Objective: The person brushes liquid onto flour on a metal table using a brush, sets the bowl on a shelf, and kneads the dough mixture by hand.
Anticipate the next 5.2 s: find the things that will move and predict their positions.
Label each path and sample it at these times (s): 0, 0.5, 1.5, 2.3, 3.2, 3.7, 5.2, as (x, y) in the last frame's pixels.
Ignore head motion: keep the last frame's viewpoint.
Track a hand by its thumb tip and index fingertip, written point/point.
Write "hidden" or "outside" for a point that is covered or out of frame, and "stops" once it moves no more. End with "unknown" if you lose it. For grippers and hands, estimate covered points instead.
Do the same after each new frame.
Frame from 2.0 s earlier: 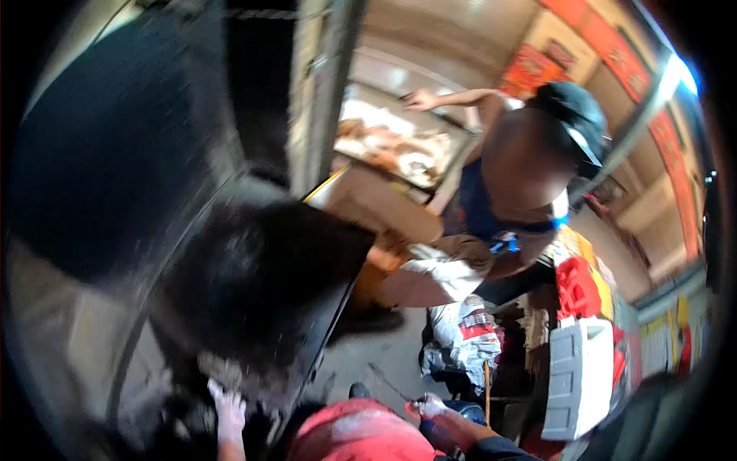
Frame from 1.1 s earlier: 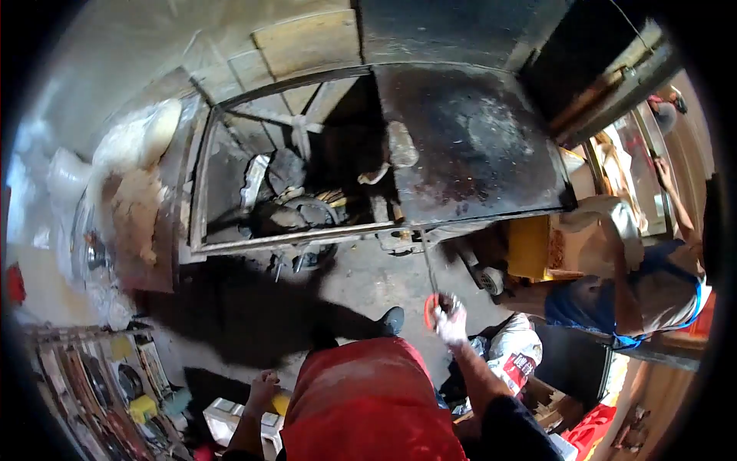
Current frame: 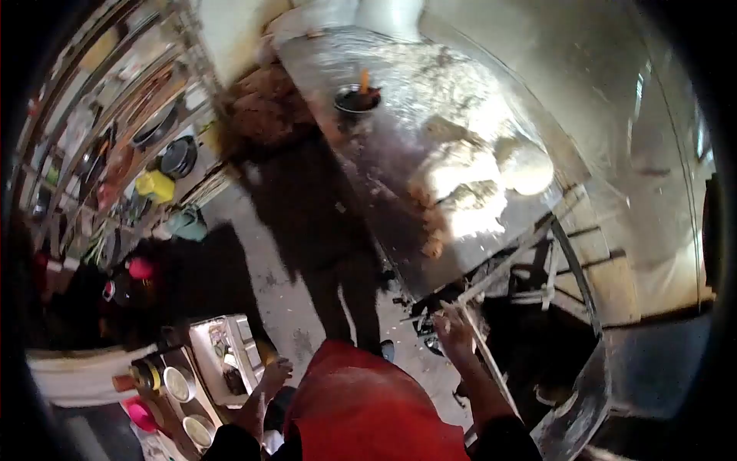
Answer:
round metal bowl: (357, 101) (357, 101) (355, 104) (377, 106) (516, 119) (501, 67) (397, 86)
pair of wooden-handled brushes: (364, 85) (364, 85) (364, 85) (399, 99) (522, 110) (511, 57) (402, 74)
left hand: (290, 366)/(290, 361) (237, 340)/(242, 345) (277, 124)/(282, 126) (326, 62)/(330, 71) (333, 69)/(335, 76) (319, 62)/(320, 75) (295, 82)/(299, 86)
right hand: (440, 320)/(444, 304) (379, 218)/(374, 195) (357, 88)/(391, 83) (393, 96)/(399, 103) (529, 114)/(532, 121) (515, 61)/(517, 66) (412, 74)/(413, 82)

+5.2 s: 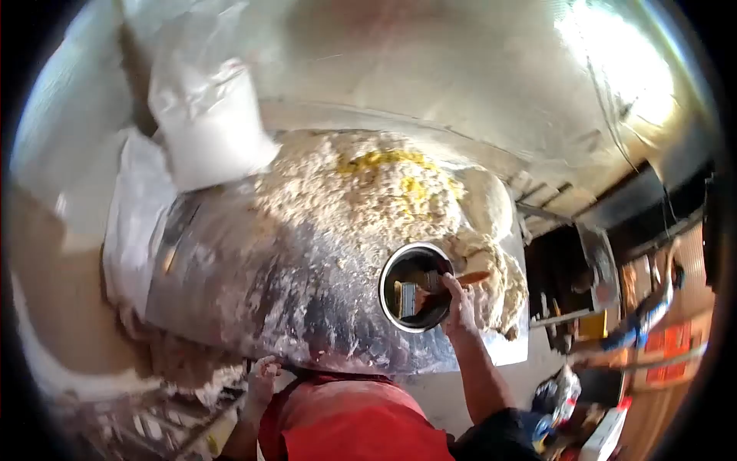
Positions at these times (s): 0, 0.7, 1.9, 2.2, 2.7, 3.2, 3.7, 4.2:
round metal bowl: (418, 287) (350, 397) hidden hidden hidden hidden hidden hidden
pair of wooden-handled brushes: (438, 286) (362, 384) hidden hidden hidden hidden hidden hidden
left hand: (272, 364)/(273, 357) (319, 458)/(317, 450) unknown
right hand: (446, 277)/(446, 279) (356, 378)/(349, 376) unknown

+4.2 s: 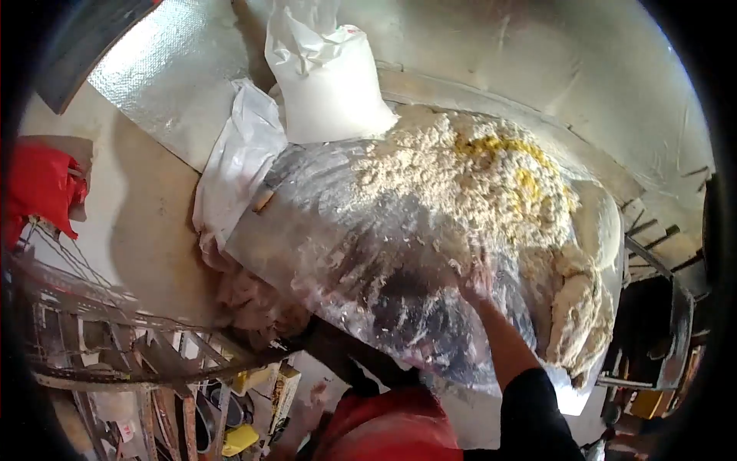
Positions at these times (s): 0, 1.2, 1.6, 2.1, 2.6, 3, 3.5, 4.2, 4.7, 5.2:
pile of shaggy dough mixture: (472, 184) (485, 179) (499, 167) (501, 153) (510, 148) (499, 163) (501, 138) (499, 165) (495, 165) (484, 180)
left hand: (318, 395)/(318, 381) (441, 220)/(447, 197) (389, 169)/(383, 170) (446, 122)/(441, 123) (462, 177)/(468, 166) (413, 147)/(411, 148) (493, 151)/(490, 146) (440, 235)/(449, 212) (493, 148)/(503, 133) (471, 202)/(467, 190)
right hand: (464, 264)/(485, 247) (486, 258)/(512, 248) (548, 242)/(562, 245) (568, 180)/(555, 188) (483, 180)/(492, 157) (573, 218)/(579, 213) (508, 147)/(516, 133) (486, 250)/(499, 224) (532, 168)/(544, 158) (484, 241)/(493, 238)

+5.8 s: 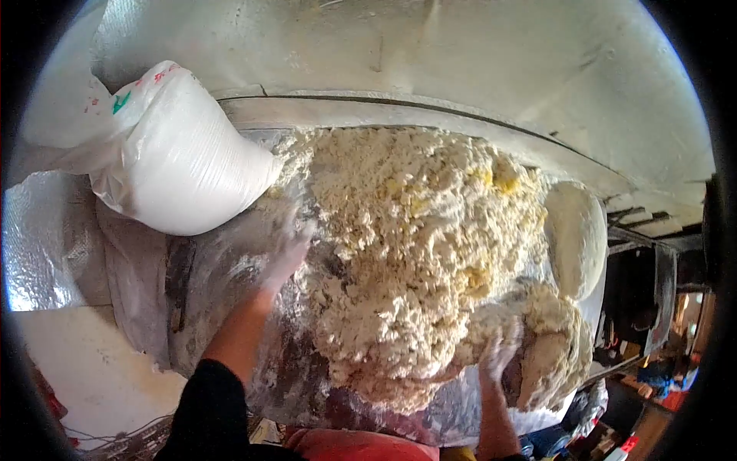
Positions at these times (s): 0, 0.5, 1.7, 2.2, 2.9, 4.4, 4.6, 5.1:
pile of shaggy dough mixture: (409, 254) (410, 234) (414, 256) (411, 305) (410, 287) (410, 260) (408, 267) (402, 258)
left hand: (319, 230)/(305, 209) (321, 148)/(312, 137) (382, 340)/(386, 311) (410, 352)/(402, 315) (407, 312)/(388, 283) (385, 307)/(400, 279) (387, 342)/(391, 314) (413, 328)/(409, 293)
right hand: (489, 330)/(506, 315) (500, 294)/(505, 285) (406, 351)/(408, 325) (399, 400)/(404, 378) (390, 356)/(406, 315) (407, 312)/(419, 280) (401, 349)/(410, 313) (388, 320)/(390, 289)

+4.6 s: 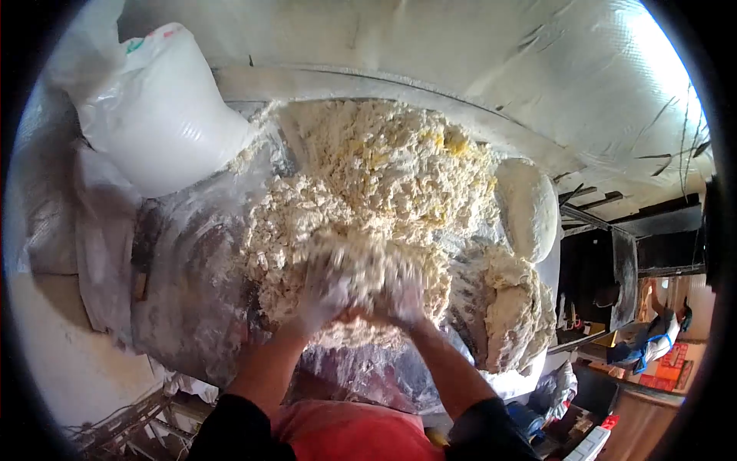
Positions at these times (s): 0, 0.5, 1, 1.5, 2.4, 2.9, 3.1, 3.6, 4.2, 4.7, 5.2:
pile of shaggy dough mixture: (368, 219) (363, 211) (362, 233) (376, 216) (390, 210) (365, 219) (371, 222) (378, 216) (377, 233) (362, 233) (362, 217)
left hand: (351, 295)/(354, 264) (375, 282)/(370, 248) (290, 368)/(266, 319) (324, 278)/(317, 249) (359, 261)/(356, 230) (366, 301)/(361, 268) (364, 299)/(364, 262) (336, 221)/(320, 205) (359, 311)/(345, 280) (350, 231)/(332, 203) (357, 302)/(342, 273)
right hand: (365, 300)/(372, 264) (352, 265)/(353, 235) (430, 341)/(459, 304) (381, 315)/(386, 272) (327, 270)/(336, 235) (335, 295)/(335, 264) (351, 287)/(358, 255) (362, 254)/(383, 225) (361, 349)/(379, 299) (353, 283)/(371, 238) (349, 312)/(353, 272)

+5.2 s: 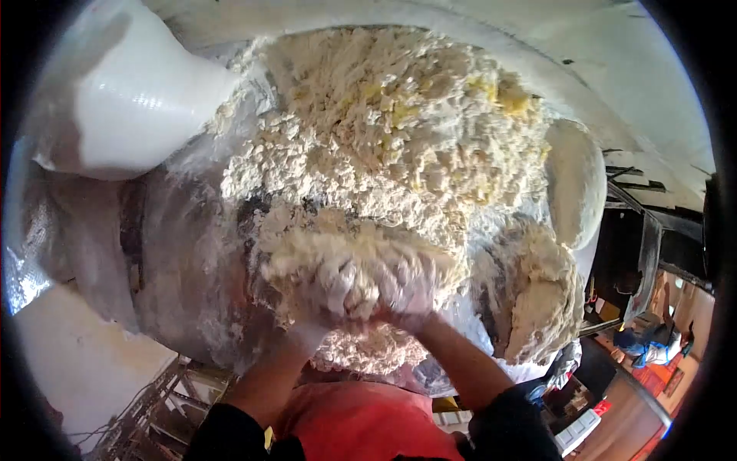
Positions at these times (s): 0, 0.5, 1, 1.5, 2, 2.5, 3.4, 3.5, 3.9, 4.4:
pile of shaggy dough mixture: (380, 190) (371, 242) (367, 203) (373, 221) (368, 191) (369, 215) (344, 198) (348, 203) (385, 204) (392, 183)
left hand: (370, 302)/(352, 264) (363, 279)/(348, 233) (361, 272)/(340, 233) (348, 363)/(341, 336) (354, 245)/(341, 205) (361, 297)/(350, 239) (298, 299)/(256, 257) (309, 285)/(277, 245) (389, 321)/(406, 300) (403, 271)/(405, 237)
right hand: (361, 308)/(366, 261) (368, 353)/(371, 321) (362, 286)/(362, 245) (388, 354)/(403, 326) (369, 252)/(384, 195) (373, 299)/(383, 235) (261, 237)/(297, 219) (258, 253)/(298, 229) (395, 295)/(420, 257) (379, 274)/(384, 233)

